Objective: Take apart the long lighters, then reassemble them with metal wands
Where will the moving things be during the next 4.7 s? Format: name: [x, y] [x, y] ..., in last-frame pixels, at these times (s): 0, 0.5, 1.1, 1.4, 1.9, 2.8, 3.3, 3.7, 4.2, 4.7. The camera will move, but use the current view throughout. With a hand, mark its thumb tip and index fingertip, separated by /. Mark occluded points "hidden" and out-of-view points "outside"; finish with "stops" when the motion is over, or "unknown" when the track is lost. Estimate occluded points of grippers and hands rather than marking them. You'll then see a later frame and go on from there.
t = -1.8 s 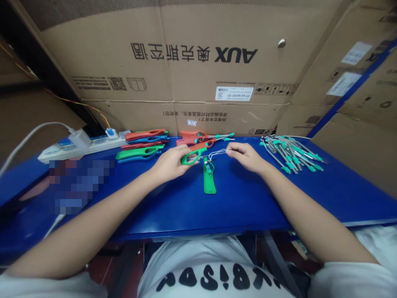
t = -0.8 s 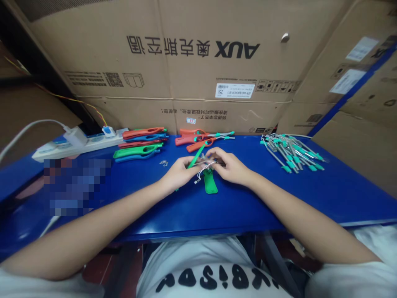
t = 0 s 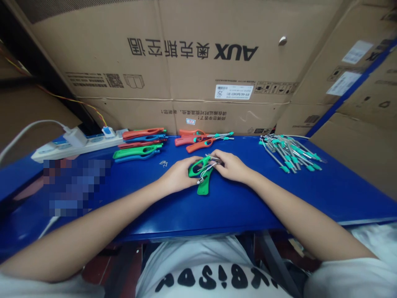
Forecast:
green lighter shell half: [198, 167] [192, 161] [200, 170] [202, 171] [197, 173] [146, 144] [147, 147] [147, 147] [137, 148] [137, 148]
green lighter shell half: [204, 184] [199, 174] [199, 174] [202, 174] hidden hidden hidden hidden hidden hidden
metal wand with wires: [208, 166] [275, 137] hidden hidden hidden hidden hidden hidden hidden hidden
orange long lighter: [199, 146] [199, 146] [199, 146] [199, 146] [199, 146] [199, 146] [199, 146] [189, 141] [204, 168] [201, 170]
left hand: [203, 181]/[205, 160] [193, 173]/[195, 159] [200, 178]/[199, 171] [198, 179]/[196, 172] [187, 178]/[191, 171] [139, 150]/[137, 145] [139, 153]/[140, 147] [138, 154]/[139, 144] [201, 179]/[203, 165] [205, 177]/[203, 170]
right hand: [212, 164]/[211, 162] [270, 140]/[275, 139] [217, 164]/[209, 161] [219, 166]/[214, 165] [216, 166]/[212, 163] [213, 157]/[207, 149] [215, 151]/[208, 144] [208, 142]/[207, 141] [211, 176]/[205, 162] [217, 169]/[217, 169]

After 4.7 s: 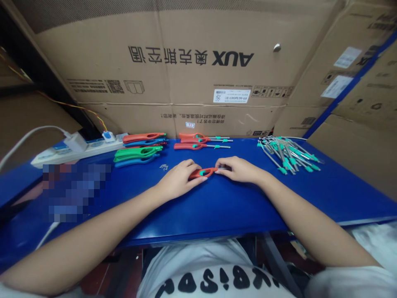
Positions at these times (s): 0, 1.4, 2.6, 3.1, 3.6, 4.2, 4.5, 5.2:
orange long lighter: [202, 173] [204, 171] [204, 167] [199, 164] [200, 171] [191, 164] [176, 148] [196, 166]
metal wand with wires: hidden hidden [220, 161] [213, 164] [214, 163] [213, 162] [219, 149] [212, 170]
left hand: [206, 180]/[203, 173] [204, 176]/[207, 167] [202, 172]/[201, 167] [201, 165]/[199, 161] [202, 176]/[196, 173] [185, 166]/[182, 171] [186, 155]/[179, 159] [199, 178]/[198, 169]
right hand: [218, 171]/[218, 171] [213, 176]/[213, 167] [216, 166]/[217, 166] [214, 165]/[212, 169] [216, 162]/[214, 166] [216, 163]/[216, 167] [225, 151]/[226, 157] [212, 175]/[213, 171]

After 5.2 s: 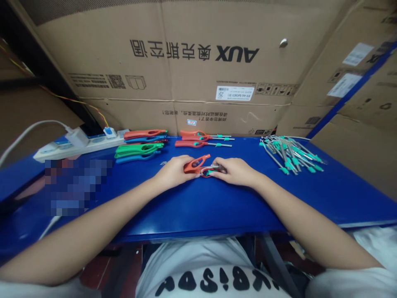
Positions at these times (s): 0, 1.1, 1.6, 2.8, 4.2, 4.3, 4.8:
orange long lighter: [196, 164] [200, 171] [196, 172] [155, 133] [139, 138] stops
red long lighter: [190, 144] [190, 144] [190, 144] [207, 148] [205, 170] [205, 170] [203, 165]
metal wand with wires: [220, 145] [220, 145] [220, 145] [226, 153] hidden hidden hidden
small green trigger: hidden hidden hidden hidden [209, 172] [209, 172] [206, 163]
left hand: [199, 175]/[198, 167] [195, 175]/[198, 170] [188, 176]/[195, 172] [149, 141]/[155, 134] [202, 175]/[204, 168] [202, 175]/[203, 169] [205, 173]/[203, 164]

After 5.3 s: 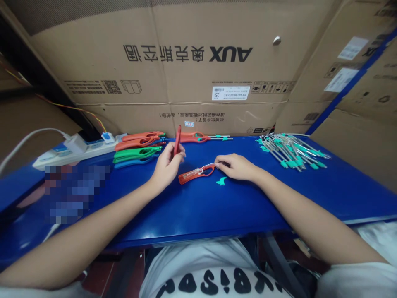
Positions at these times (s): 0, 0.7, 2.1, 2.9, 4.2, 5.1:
red lighter shell half: [177, 142] [168, 145] [191, 164] [195, 163] hidden hidden
metal wand with wires: hidden [229, 142] [231, 165] [260, 144] hidden hidden
small green trigger: [221, 180] [221, 180] [235, 163] hidden hidden hidden
left hand: [186, 154]/[186, 153] [183, 152]/[175, 151] [194, 178]/[192, 170] [194, 173]/[197, 165] [185, 176]/[186, 168] [186, 177]/[186, 169]
right hand: [216, 166]/[216, 168] [235, 141]/[239, 148] [231, 167]/[236, 165] [263, 152]/[259, 149] [214, 169]/[218, 169] [216, 167]/[219, 167]

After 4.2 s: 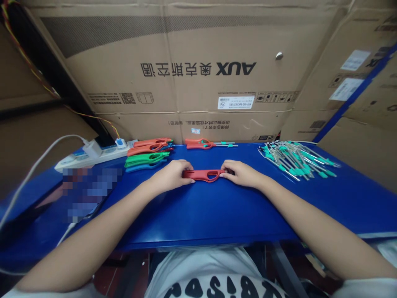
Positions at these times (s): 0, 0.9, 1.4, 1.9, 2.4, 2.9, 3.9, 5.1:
red long lighter: [202, 175] [204, 175] [148, 128] [151, 134] [154, 139] stops
red long lighter: [200, 145] [200, 145] [200, 145] [200, 145] [201, 153] [210, 177] [208, 176] [206, 175]
metal wand with wires: [226, 145] [226, 145] [224, 150] [221, 154] [219, 159] hidden hidden [215, 166]
small green trigger: hidden hidden hidden hidden hidden [212, 177] [209, 176] [209, 194]
left hand: [192, 181]/[192, 174] [193, 182]/[193, 175] [143, 137]/[137, 134] unknown
right hand: [220, 175]/[223, 175] [222, 173]/[224, 173] [219, 157]/[217, 150] [218, 154]/[215, 150] [220, 161]/[216, 159] [229, 178]/[229, 177] [217, 177]/[216, 177] [219, 162]/[223, 168]

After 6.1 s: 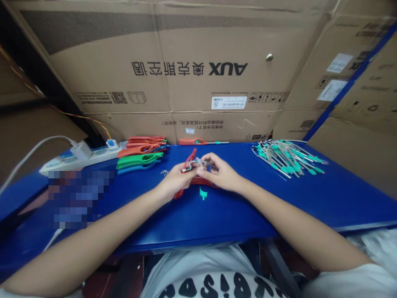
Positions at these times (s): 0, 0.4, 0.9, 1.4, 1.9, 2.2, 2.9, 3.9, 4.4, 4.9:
red long lighter: [188, 168] [192, 167] [189, 172] [198, 184] [197, 187] [194, 187] [149, 138] stops
red lighter shell half: [202, 181] [202, 181] [202, 181] [203, 193] [199, 194] [197, 192] hidden hidden hidden hidden
metal wand with wires: [200, 165] [203, 171] [216, 163] [259, 146] hidden hidden hidden hidden hidden hidden
orange long lighter: [192, 142] [192, 142] [192, 142] [192, 142] [192, 142] [192, 142] [197, 166] [203, 175] [203, 172] [202, 179]
orange lighter shell half: hidden hidden hidden hidden hidden hidden hidden hidden [203, 169] [184, 154]
metal wand with wires: [218, 142] [218, 142] [218, 142] [218, 142] [218, 142] [219, 150] [221, 168] [226, 169] [216, 170] [208, 168]
small green trigger: [203, 194] [203, 194] [213, 162] hidden hidden hidden hidden hidden hidden hidden
left hand: [206, 169]/[200, 170] [199, 177]/[200, 170] [184, 178]/[191, 174] [192, 188]/[204, 180] [191, 194]/[199, 183] [183, 194]/[190, 186] [145, 143]/[146, 137] [209, 182]/[209, 173] [208, 177]/[208, 168] [193, 160]/[192, 155]
right hand: [199, 169]/[204, 164] [207, 181]/[204, 175] [220, 169]/[223, 168] [250, 149]/[257, 141] [215, 156]/[215, 147] [212, 149]/[210, 145] [215, 170]/[219, 170] [215, 173]/[217, 172] [213, 176]/[212, 175] [216, 169]/[220, 173]

